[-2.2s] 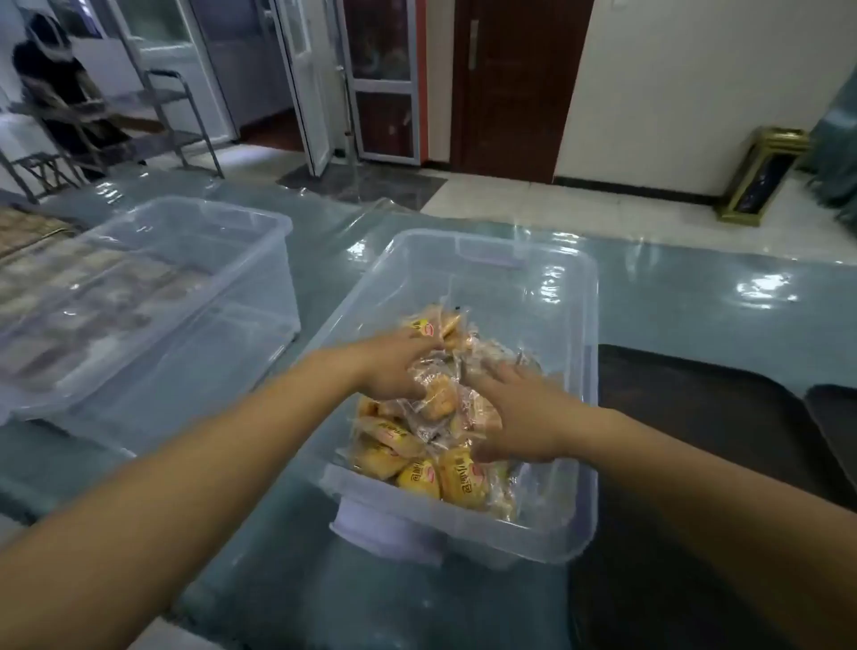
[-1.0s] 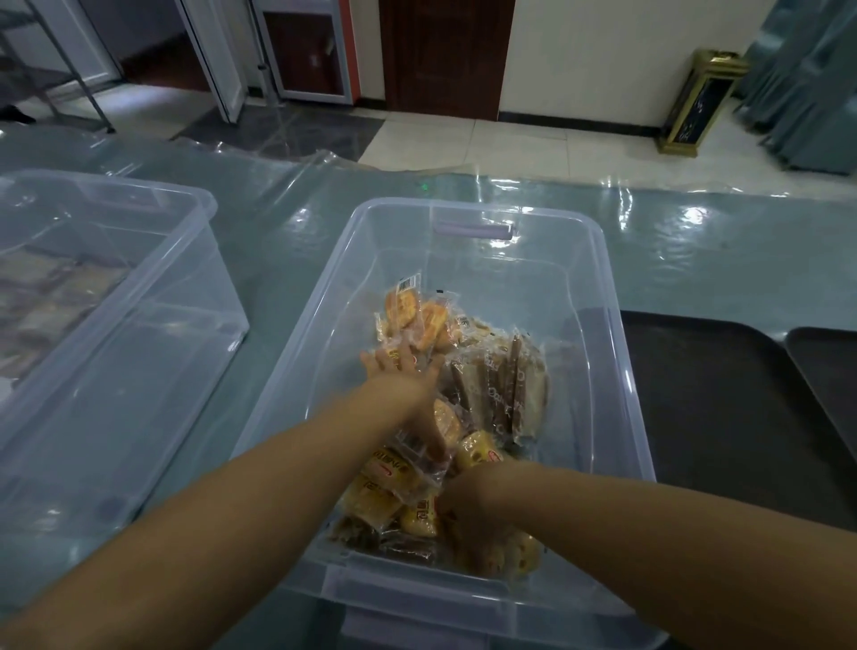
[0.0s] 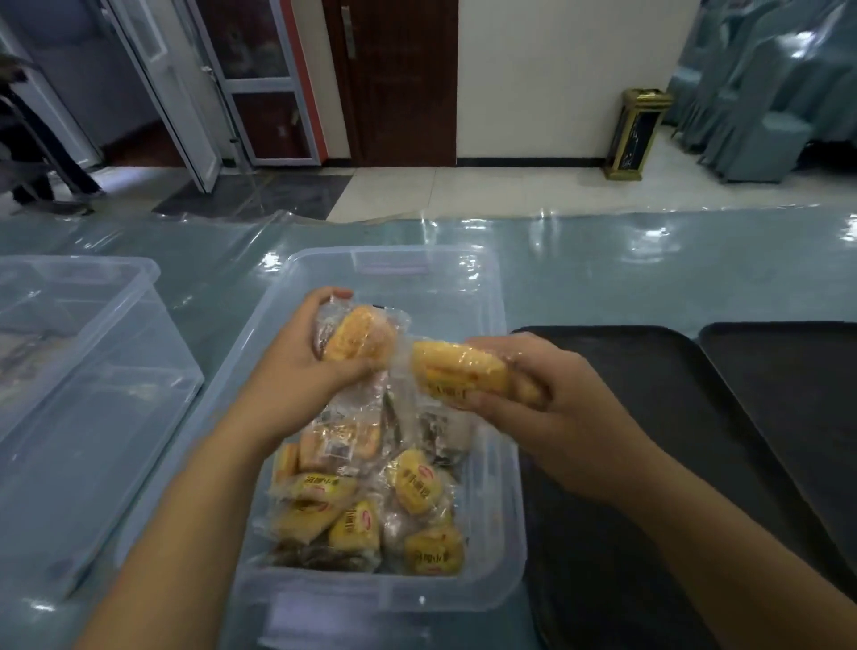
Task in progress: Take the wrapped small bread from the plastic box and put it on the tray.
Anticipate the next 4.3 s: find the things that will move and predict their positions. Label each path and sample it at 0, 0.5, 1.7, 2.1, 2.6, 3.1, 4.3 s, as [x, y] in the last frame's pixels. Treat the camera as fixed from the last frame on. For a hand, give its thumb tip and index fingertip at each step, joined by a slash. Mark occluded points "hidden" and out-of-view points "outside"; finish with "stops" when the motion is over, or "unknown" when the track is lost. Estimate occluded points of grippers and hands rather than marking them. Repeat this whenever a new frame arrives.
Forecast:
wrapped small bread packets: [359, 338] outside outside outside outside outside outside
wrapped small bread packets: [459, 371] outside outside outside outside outside outside
left hand: [376, 366]/[358, 291] outside outside outside outside outside outside
right hand: [466, 398]/[452, 366] outside outside outside outside outside [760, 608]/[725, 553]

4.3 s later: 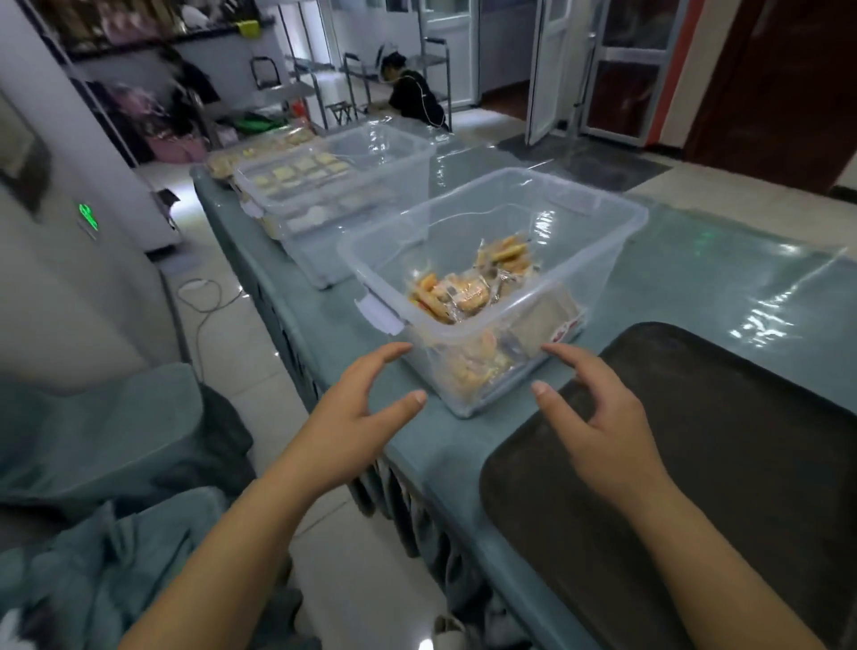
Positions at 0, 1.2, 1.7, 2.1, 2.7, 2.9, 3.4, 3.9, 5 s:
wrapped small bread packets: [503, 249] [503, 249] [503, 249] [522, 247] [519, 257] [501, 236] [438, 226] [494, 323] outside
wrapped small bread packets: hidden [415, 278] [410, 290] [454, 295] [442, 310] [439, 303] [474, 216] [495, 376] hidden
left hand: [422, 391]/[413, 341] [469, 281]/[495, 280] [469, 287]/[483, 282] [518, 248]/[525, 220] [506, 246]/[522, 232] [490, 225]/[508, 211] [419, 197]/[434, 177] [462, 294]/[503, 261] unknown
right hand: [534, 386]/[538, 349] [399, 295]/[428, 267] [401, 298]/[416, 285] [444, 302]/[461, 284] [438, 321]/[445, 318] [439, 308]/[447, 297] [463, 217]/[475, 197] [471, 402]/[516, 356] unknown

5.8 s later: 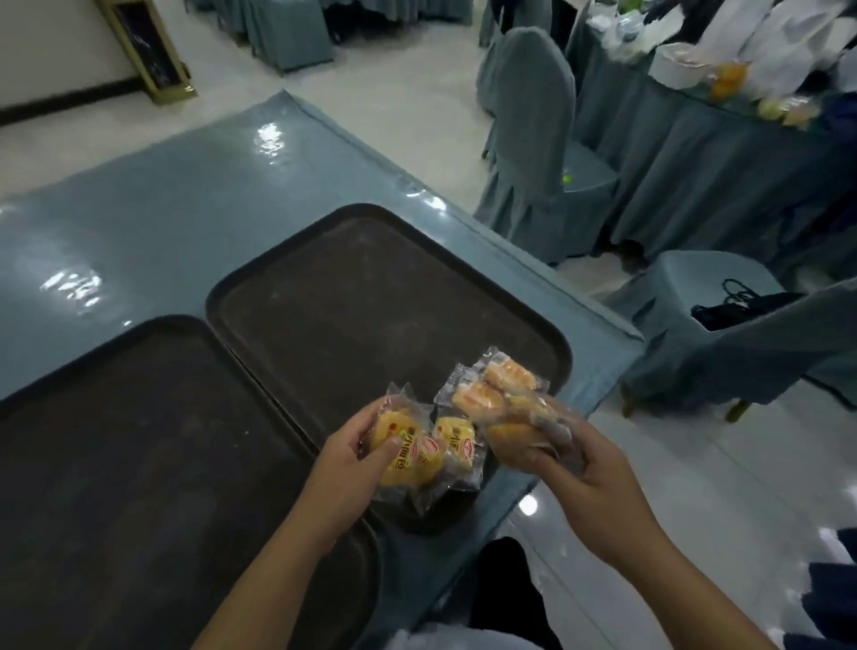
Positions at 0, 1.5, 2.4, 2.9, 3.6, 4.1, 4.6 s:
wrapped small bread packets: [399, 442] [407, 419] hidden hidden hidden hidden hidden
wrapped small bread packets: [529, 432] [482, 347] hidden hidden hidden hidden hidden
left hand: [398, 439]/[397, 397] [439, 444]/[388, 407] unknown
right hand: [521, 451]/[516, 407] [460, 391]/[446, 348] unknown

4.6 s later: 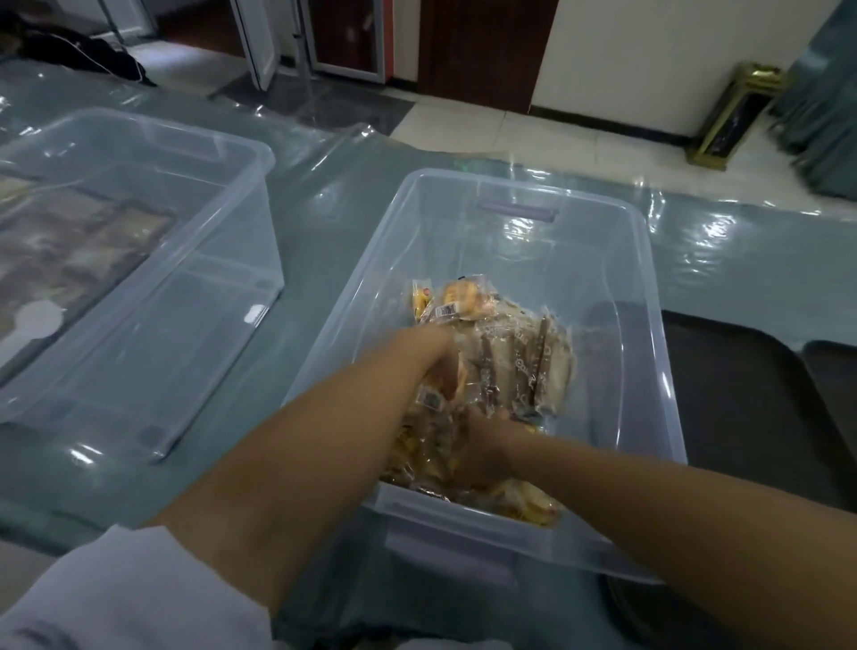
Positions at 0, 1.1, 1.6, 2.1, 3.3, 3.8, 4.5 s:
wrapped small bread packets: [445, 382] [596, 275] outside outside outside outside outside
wrapped small bread packets: [455, 449] outside outside outside outside outside outside
left hand: [453, 392]/[439, 352] [585, 293]/[572, 224] outside outside outside outside outside
right hand: [456, 472]/[465, 413] [856, 432]/[830, 389] outside outside outside outside outside

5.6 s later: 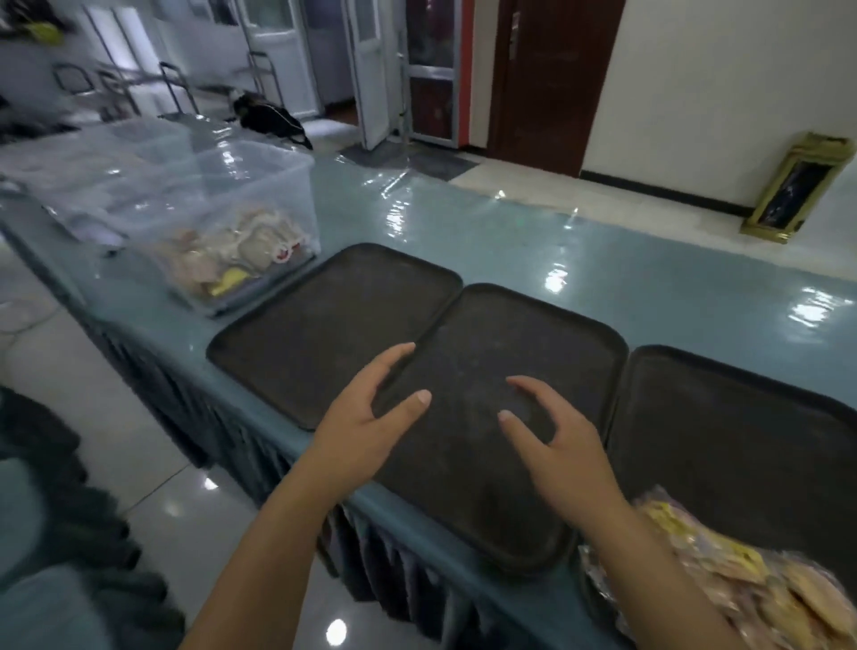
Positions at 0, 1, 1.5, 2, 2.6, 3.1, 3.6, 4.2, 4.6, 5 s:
wrapped small bread packets: hidden hidden [93, 169] [144, 199] [185, 222] [188, 230] [199, 236] [181, 241] [171, 198] [118, 154]
wrapped small bread packets: hidden hidden [249, 206] [249, 206] [249, 206] [249, 206] [248, 202] [247, 206] [228, 170] [179, 159]
left hand: [424, 390]/[416, 340] [120, 250]/[117, 220] [90, 179]/[99, 154] [128, 187]/[156, 180] [176, 249]/[201, 249] [160, 252]/[197, 253] [171, 255]/[204, 251] [154, 241]/[191, 240] [160, 208]/[186, 195] [108, 156]/[139, 152]
right hand: [500, 411]/[507, 376] [186, 233]/[198, 219] [146, 192]/[150, 172] [123, 178]/[144, 170] [171, 260]/[177, 259] unknown

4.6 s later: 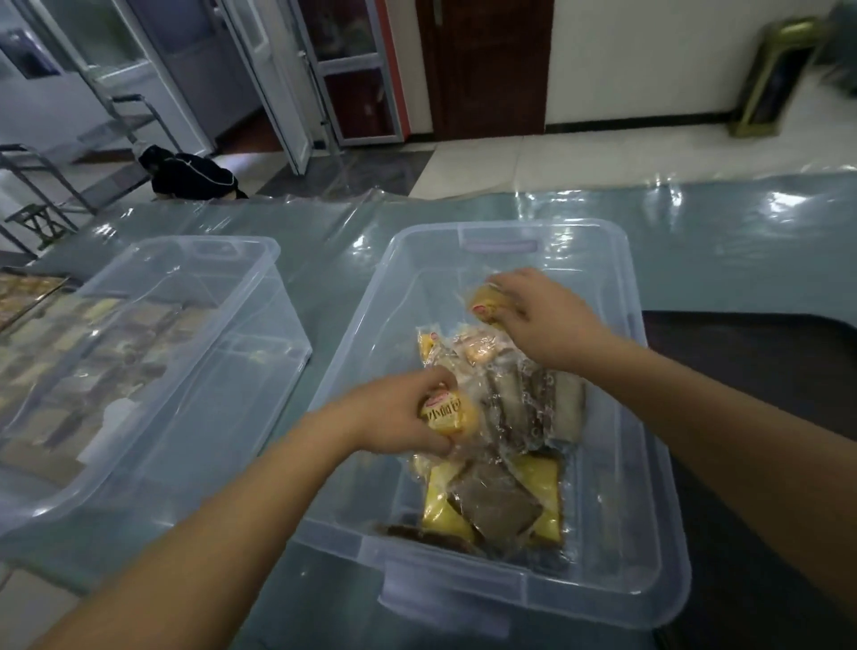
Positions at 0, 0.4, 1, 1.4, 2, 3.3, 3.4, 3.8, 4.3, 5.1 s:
wrapped small bread packets: [449, 413] [427, 405] outside outside outside outside outside outside outside hidden
wrapped small bread packets: [491, 303] [648, 365] outside outside hidden outside outside outside outside hidden
left hand: [452, 449]/[460, 389] [467, 441]/[453, 370] outside unknown
right hand: [494, 305]/[486, 274] [634, 409]/[649, 341] unknown

